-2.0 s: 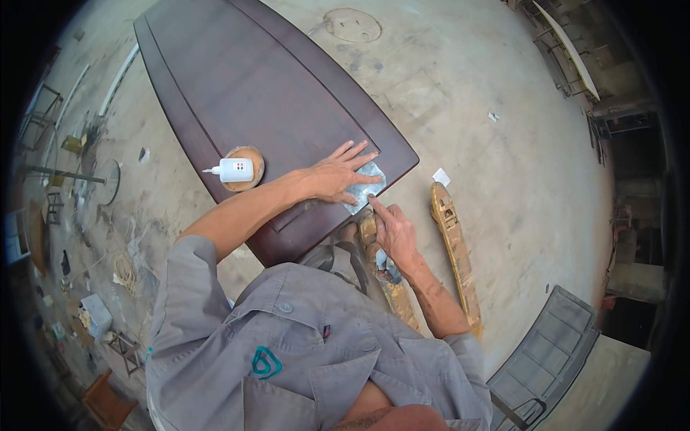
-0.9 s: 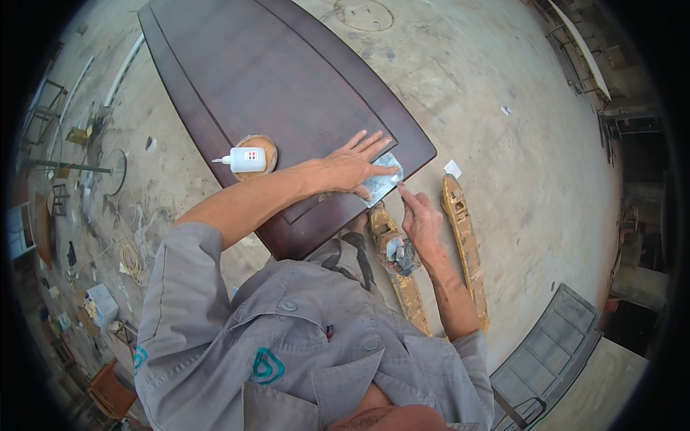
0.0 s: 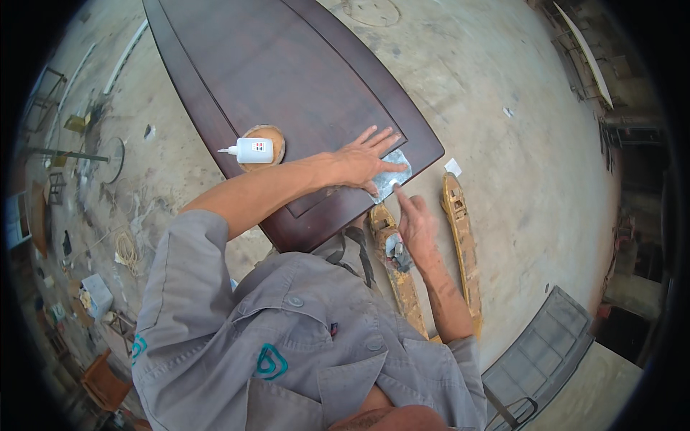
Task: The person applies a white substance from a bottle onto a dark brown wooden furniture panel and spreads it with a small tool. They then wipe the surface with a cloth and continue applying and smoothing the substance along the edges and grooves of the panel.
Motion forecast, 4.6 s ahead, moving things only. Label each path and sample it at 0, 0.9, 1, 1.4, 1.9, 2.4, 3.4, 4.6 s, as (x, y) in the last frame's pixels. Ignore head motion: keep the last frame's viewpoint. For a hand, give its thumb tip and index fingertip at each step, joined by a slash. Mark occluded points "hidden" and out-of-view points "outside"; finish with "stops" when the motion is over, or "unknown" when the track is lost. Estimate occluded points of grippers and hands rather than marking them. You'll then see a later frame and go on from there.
thin yellow metal scraper blade: hidden (455, 185) (454, 191) (430, 168) (434, 165) (428, 172) (420, 181) (433, 171)
right hand: (406, 213)/(397, 187) (437, 179)/(429, 164) (421, 179)/(412, 179) (401, 174)/(412, 182) (405, 172)/(412, 168) (402, 177)/(409, 174) (397, 181)/(403, 176) (402, 175)/(408, 173)

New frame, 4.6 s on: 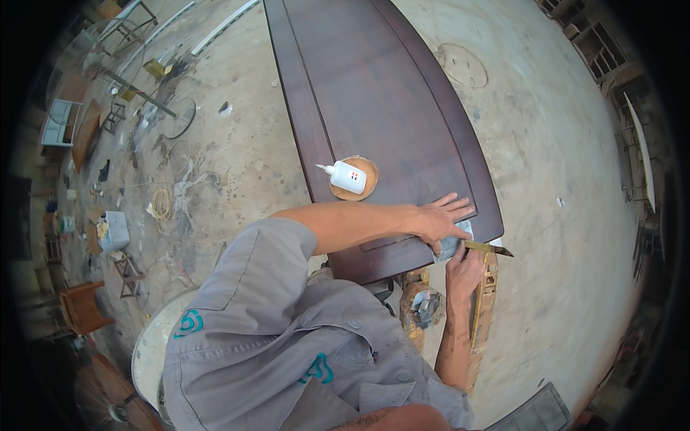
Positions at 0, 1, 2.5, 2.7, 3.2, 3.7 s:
thin yellow metal scraper blade: (487, 248) (473, 252) (478, 313) (457, 341) (444, 353) (446, 321)
pale blue sandpaper sheet: (452, 241) (452, 241) (467, 286) (445, 314) hidden hidden
right hand: (461, 244)/(466, 243) (451, 249)/(456, 246) (472, 294)/(468, 286) (450, 319)/(446, 317) (439, 335)/(436, 337) (433, 307)/(427, 308)

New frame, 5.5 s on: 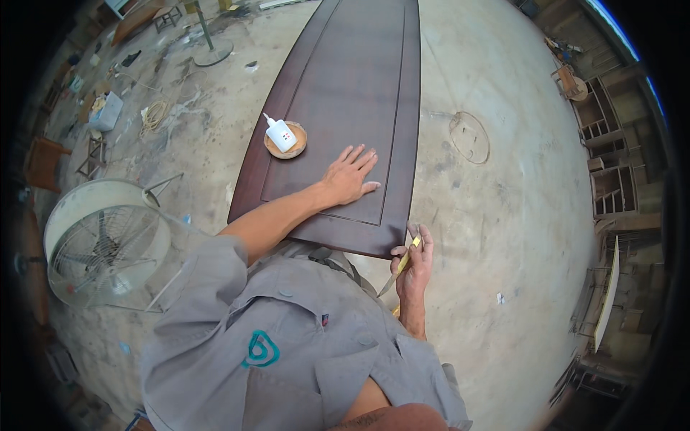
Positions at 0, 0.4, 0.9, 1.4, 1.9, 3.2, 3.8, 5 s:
thin yellow metal scraper blade: (403, 263) (405, 252) (399, 249) (398, 318) hidden hidden (317, 349) (348, 260)
gray abrasive cloth wad: hidden hidden hidden hidden hidden hidden (326, 338) (330, 277)
left hand: (377, 190)/(374, 156) (378, 212)/(376, 181) (378, 200)/(374, 172) (370, 247)/(394, 232) (364, 230)/(386, 209) (369, 231)/(397, 206) (371, 227)/(395, 213) (322, 283)/(332, 282)
right hand: (415, 245)/(422, 225) (402, 244)/(415, 228) (398, 239)/(401, 227) (408, 303)/(404, 300) (303, 331)/(303, 334) (311, 323)/(319, 322) (332, 343)/(329, 346) (366, 251)/(355, 238)

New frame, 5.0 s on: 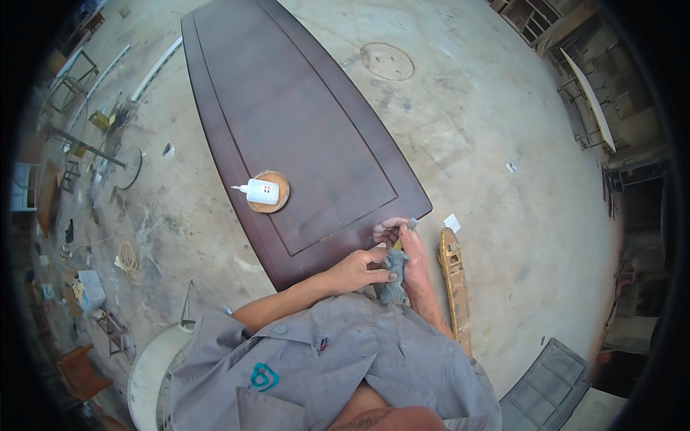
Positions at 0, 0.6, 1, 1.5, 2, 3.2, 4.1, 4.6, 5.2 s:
thin yellow metal scraper blade: (398, 246) (284, 223) (201, 210) (217, 204) (217, 202) (216, 207) (217, 203) (219, 201) (223, 196)
gray abrasive cloth wad: (395, 269) (384, 220) (367, 172) (358, 168) (356, 164) (362, 181) (347, 142) (338, 129) (337, 181)
left hand: (392, 279)/(397, 271) (304, 240)/(301, 228) (217, 211)/(214, 212) (226, 203)/(228, 212) (227, 203)/(229, 212) (225, 208)/(228, 215) (226, 205)/(229, 215) (228, 201)/(229, 210) (233, 197)/(236, 203)
right hand: (405, 228)/(388, 224) (375, 225)/(375, 213) (376, 182)/(367, 168) (372, 184)/(361, 165) (371, 181)/(361, 161) (376, 190)/(365, 171) (361, 156)/(350, 138) (351, 143)/(342, 129) (355, 195)/(340, 179)

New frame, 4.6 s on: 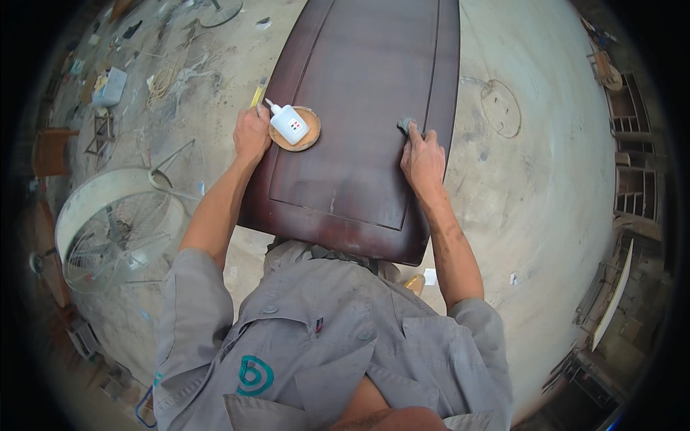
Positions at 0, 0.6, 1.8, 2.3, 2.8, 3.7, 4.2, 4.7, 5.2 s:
thin yellow metal scraper blade: (257, 99) (263, 98) (266, 98) (265, 97) (265, 96) (267, 99) (243, 198) (217, 210) (206, 205)
gray abrasive cloth wad: (408, 126) (365, 169) (317, 175) (314, 174) (319, 169) (349, 207) (324, 219) (300, 194) (401, 235)
left hand: (263, 106)/(260, 113) (270, 106)/(270, 112) (275, 106)/(275, 113) (276, 105)/(275, 113) (275, 105)/(275, 113) (284, 109)/(275, 114) (270, 216)/(254, 201) (235, 227)/(230, 213) (222, 221)/(221, 207)
right hand: (408, 148)/(411, 129) (370, 193)/(369, 169) (322, 193)/(321, 167) (319, 193)/(318, 165) (324, 191)/(323, 162) (355, 227)/(358, 205) (329, 239)/(329, 217) (308, 210)/(303, 186) (389, 251)/(393, 230)

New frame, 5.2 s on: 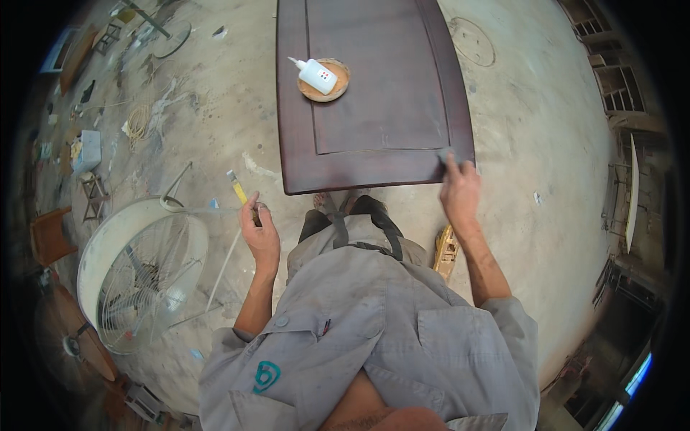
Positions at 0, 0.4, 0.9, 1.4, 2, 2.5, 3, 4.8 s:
thin yellow metal scraper blade: (240, 194) (247, 180) (240, 155) (240, 153) (242, 139) (250, 109) (247, 117) (247, 128)
gray abrasive cloth wad: (446, 157) (398, 160) (319, 163) (286, 178) (421, 163) (444, 89) (435, 90) outside
left hand: (263, 204)/(257, 191) (268, 195)/(263, 178) (262, 174)/(254, 158) (261, 173)/(254, 156) (264, 155)/(256, 141) (264, 115)/(261, 120) (260, 124)/(256, 131) (258, 135)/(256, 139)
right hand: (440, 177)/(437, 156) (409, 183)/(403, 156) (341, 186)/(334, 157) (307, 197)/(299, 173) (428, 185)/(428, 160) (458, 106)/(447, 89) (452, 110)/(436, 89) outside

